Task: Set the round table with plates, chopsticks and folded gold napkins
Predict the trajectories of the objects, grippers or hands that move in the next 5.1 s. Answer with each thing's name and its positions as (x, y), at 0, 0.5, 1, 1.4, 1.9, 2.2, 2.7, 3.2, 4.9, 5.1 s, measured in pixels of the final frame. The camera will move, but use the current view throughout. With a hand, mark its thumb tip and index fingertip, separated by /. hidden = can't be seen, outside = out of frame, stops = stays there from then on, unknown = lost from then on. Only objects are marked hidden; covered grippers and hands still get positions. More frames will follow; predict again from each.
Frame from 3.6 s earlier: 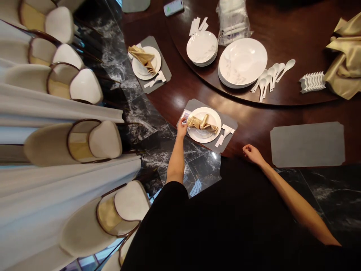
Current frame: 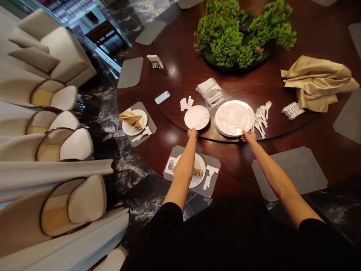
large white dinner plate: (235, 117) (250, 126) (297, 155) (301, 172) (286, 173) (283, 173) (284, 173) (284, 173) (287, 171) (287, 171)
small white plate: (197, 117) (205, 120) (212, 125) (240, 155) (282, 177) (284, 176) (288, 172) stops
dark wooden turntable: (240, 64) (240, 64) (240, 64) (240, 64) (240, 64) (240, 64) (240, 64) (240, 64) (256, 67) (257, 68)
left hand: (195, 126)/(196, 128) (202, 129)/(204, 130) (205, 137)/(205, 136) (239, 166)/(231, 162) (280, 187)/(266, 179) (285, 188)/(272, 180) (266, 182)/(262, 181) (269, 180)/(262, 177) (268, 176)/(266, 176) (268, 175)/(266, 176)
right hand: (242, 131)/(244, 133) (260, 138)/(265, 140) (313, 163)/(314, 160) (319, 171)/(316, 168) (298, 164)/(293, 162) (294, 169)/(294, 161) (294, 173)/(294, 164) (296, 174)/(294, 165) (280, 122)/(276, 127) (282, 123)/(282, 128)

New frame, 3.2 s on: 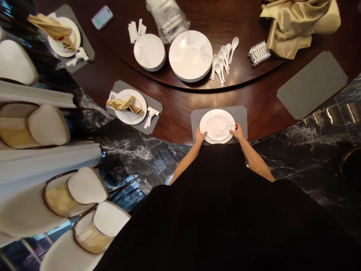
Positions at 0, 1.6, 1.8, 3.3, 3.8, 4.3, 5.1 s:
dark wooden turntable: (212, 26) outside outside (199, 34) stops
wet wipe packet with purple label: hidden hidden hidden hidden hidden (197, 39) (198, 132)
slim white paper sachet: hidden hidden hidden (162, 55) (171, 81) (186, 132) (189, 132)
left hand: (206, 132)/(202, 129) (205, 128)/(204, 128) (205, 128)/(204, 128) (167, 62)/(163, 61) (170, 82)/(170, 84) (184, 133)/(186, 136) (189, 136)/(190, 137)
right hand: (230, 131)/(234, 124) (233, 76)/(230, 82) (236, 79)/(235, 84) (250, 32)/(247, 28) unknown

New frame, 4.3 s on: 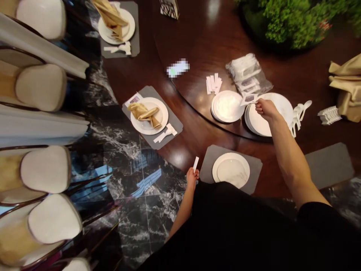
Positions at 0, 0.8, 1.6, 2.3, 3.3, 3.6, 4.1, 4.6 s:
wet wipe packet with purple label: (249, 99) (207, 167) stops
right hand: (256, 104)/(259, 106) (207, 176)/(206, 162) (206, 175)/(206, 161) (206, 176)/(202, 159) unknown

